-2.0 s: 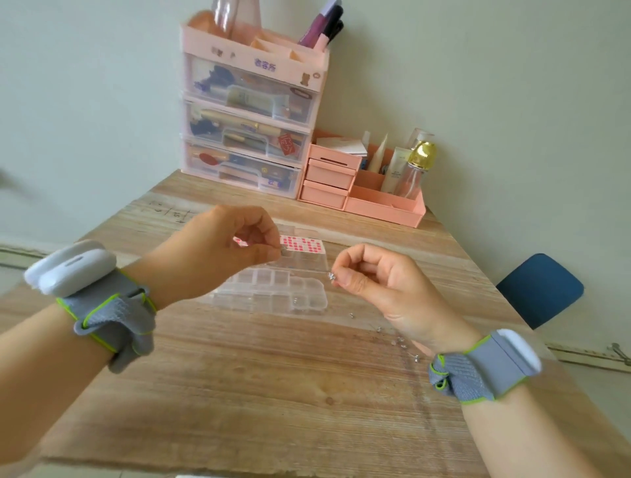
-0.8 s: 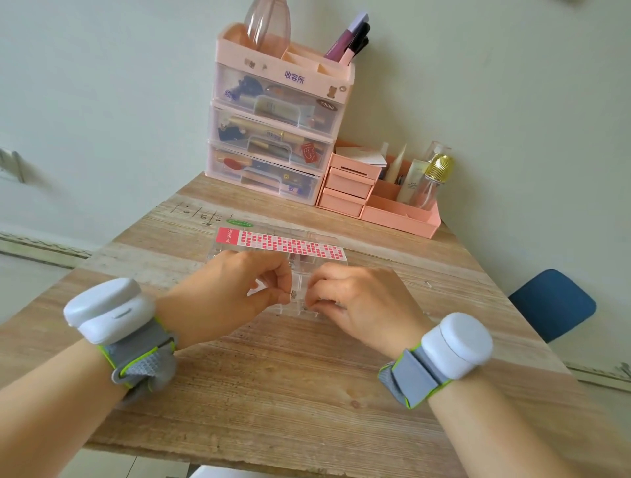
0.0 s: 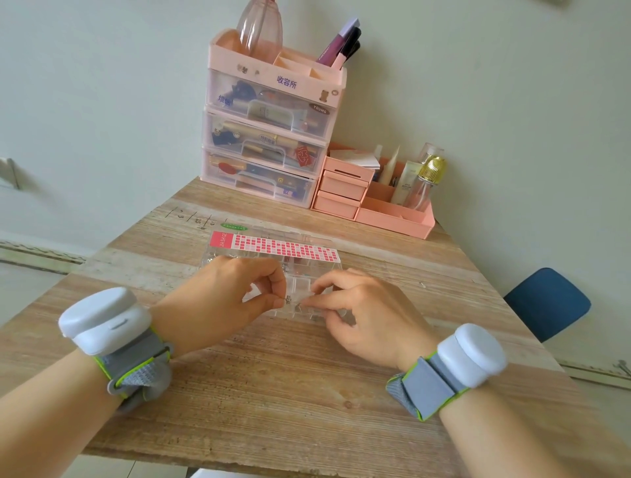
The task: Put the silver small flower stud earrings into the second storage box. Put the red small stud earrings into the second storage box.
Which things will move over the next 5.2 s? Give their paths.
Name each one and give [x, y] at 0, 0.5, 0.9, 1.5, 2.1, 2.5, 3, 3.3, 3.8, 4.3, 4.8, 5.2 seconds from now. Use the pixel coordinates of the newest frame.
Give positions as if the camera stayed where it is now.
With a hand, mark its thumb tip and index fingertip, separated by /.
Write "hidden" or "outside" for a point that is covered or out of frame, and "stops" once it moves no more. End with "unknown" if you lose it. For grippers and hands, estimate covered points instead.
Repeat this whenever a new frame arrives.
silver flower stud earring: [287, 300] [293, 303] [297, 305] [303, 309] [303, 309] hidden hidden hidden hidden hidden hidden hidden
left hand: [287, 298]/[285, 300] [303, 299]/[305, 301] [285, 316]/[287, 316] [304, 303]/[306, 283] [294, 277]/[305, 284] [296, 278]/[307, 284] [296, 281]/[310, 290] [294, 281]/[309, 300] [281, 284]/[301, 304] [300, 285]/[314, 307] [380, 297]/[392, 303] [422, 324]/[431, 326]
right hand: [323, 304]/[294, 300] [306, 292]/[305, 288] [305, 291]/[307, 288] [307, 303]/[302, 299] [319, 293]/[305, 296] [325, 302]/[295, 292] [327, 308]/[293, 304] [337, 292]/[312, 299] [331, 307]/[300, 306] [413, 282]/[391, 283] [447, 282]/[428, 279] [452, 285]/[434, 280]

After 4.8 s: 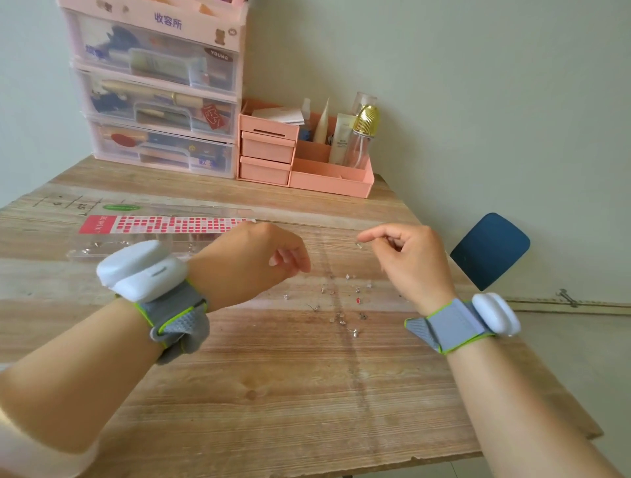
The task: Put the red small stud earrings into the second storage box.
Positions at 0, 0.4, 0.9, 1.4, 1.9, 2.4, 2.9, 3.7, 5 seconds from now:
small red stud earring: [359, 301] [359, 301] [367, 303] hidden hidden hidden [300, 247] [297, 237] [188, 277]
small red stud earring: [323, 289] [323, 289] [323, 289] [323, 289] [323, 289] [323, 290] [319, 238] [304, 235] [190, 277]
left hand: [299, 266]/[312, 270] [350, 287]/[360, 288] [368, 296]/[367, 297] [369, 296]/[371, 300] [305, 248]/[315, 251] [301, 248]/[311, 249] [308, 256]/[310, 248] [315, 248]/[308, 241] [189, 274]/[192, 274]
right hand: [376, 238]/[354, 238] [382, 241]/[363, 238] [386, 240]/[367, 237] [389, 239]/[370, 236] [353, 248]/[345, 243] [323, 292]/[328, 290] [322, 243]/[324, 247] [307, 243]/[311, 240] [200, 278]/[201, 273]

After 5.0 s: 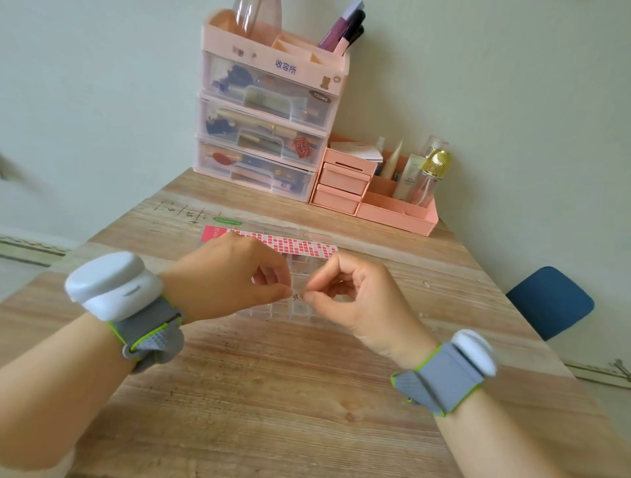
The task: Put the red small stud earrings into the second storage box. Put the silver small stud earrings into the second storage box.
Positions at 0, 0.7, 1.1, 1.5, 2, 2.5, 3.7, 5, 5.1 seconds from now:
left hand: [293, 291]/[294, 292] [291, 281]/[289, 282] [288, 274]/[291, 284] [289, 272]/[289, 281] [287, 271]/[286, 279] [287, 272]/[287, 280] [346, 271]/[345, 281] [376, 267]/[380, 278] [380, 271]/[383, 275]
right hand: [303, 297]/[310, 294] [286, 301]/[295, 285] [282, 313]/[292, 310] [287, 290]/[286, 297] [304, 295]/[274, 298] [297, 305]/[283, 304] [393, 284]/[391, 288] [410, 271]/[423, 261] [412, 270]/[430, 256]

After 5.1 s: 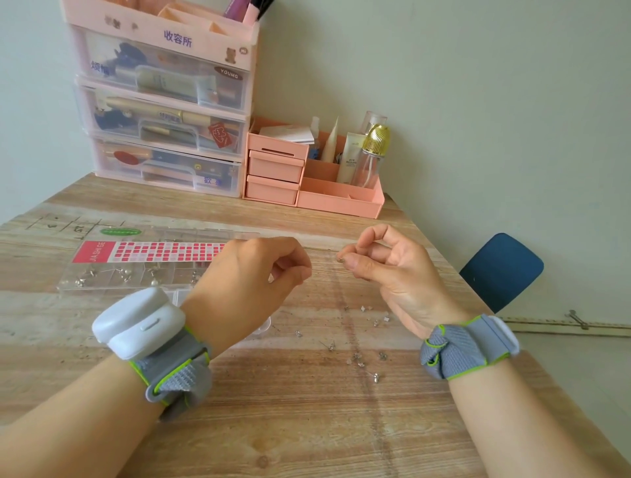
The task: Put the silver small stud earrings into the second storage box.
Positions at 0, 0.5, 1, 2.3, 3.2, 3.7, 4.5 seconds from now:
left hand: [306, 267]/[310, 272] [331, 271]/[328, 260] [336, 271]/[331, 265] [315, 272]/[323, 265] [309, 270]/[318, 269] [306, 268]/[317, 270] [303, 271]/[315, 269]
right hand: [343, 261]/[361, 242] [334, 269]/[353, 249] [330, 271]/[351, 251] [391, 267]/[390, 268] [364, 316]/[372, 309] [368, 301]/[371, 302] [358, 305]/[359, 306]

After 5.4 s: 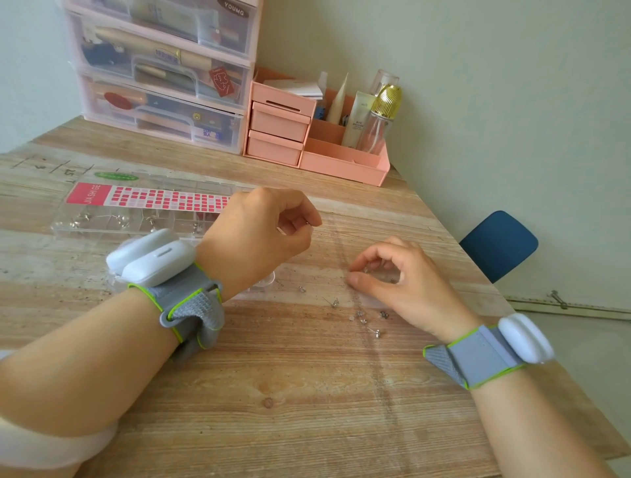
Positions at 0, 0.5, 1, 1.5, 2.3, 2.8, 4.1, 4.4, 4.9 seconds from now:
small silver stud earring: hidden hidden [331, 236] [333, 235] [268, 219] hidden hidden hidden hidden
small silver stud earring: hidden hidden [358, 244] [365, 237] [303, 209] [258, 215] [167, 261] hidden hidden
left hand: [306, 227]/[322, 225] [309, 226]/[321, 224] [335, 245]/[336, 227] [336, 243]/[344, 230] [288, 231]/[276, 219] [272, 229]/[259, 220] [165, 250]/[176, 251] [164, 243]/[173, 248] [165, 242]/[173, 245]
right hand: [343, 278]/[349, 275] [335, 277]/[341, 275] [361, 245]/[356, 245] [373, 238]/[357, 230] [306, 222]/[303, 216] [262, 225]/[259, 226] [163, 257]/[169, 263] [153, 279]/[160, 279] [181, 262]/[165, 271]

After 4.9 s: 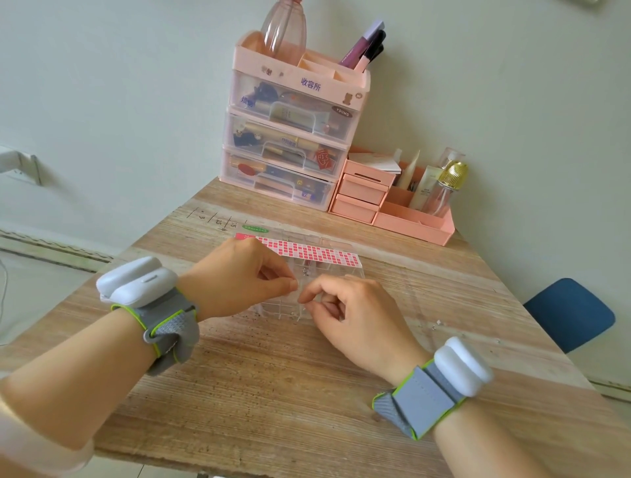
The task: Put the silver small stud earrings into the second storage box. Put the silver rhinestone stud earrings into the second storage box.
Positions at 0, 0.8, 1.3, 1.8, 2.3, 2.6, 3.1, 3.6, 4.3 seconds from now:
left hand: [299, 282]/[301, 284] [298, 286]/[300, 284] [291, 279]/[295, 286] [303, 284]/[304, 290] [375, 305]/[383, 308] [390, 308]/[401, 314] [393, 317]/[406, 325] [392, 317]/[401, 322] [395, 331]/[400, 332]
right hand: [310, 299]/[300, 304] [290, 306]/[296, 293] [297, 319]/[303, 325] [316, 309]/[312, 309] [414, 289]/[413, 294] [437, 291]/[434, 294] [440, 292]/[437, 296] [435, 295]/[431, 298] [435, 295]/[433, 301]

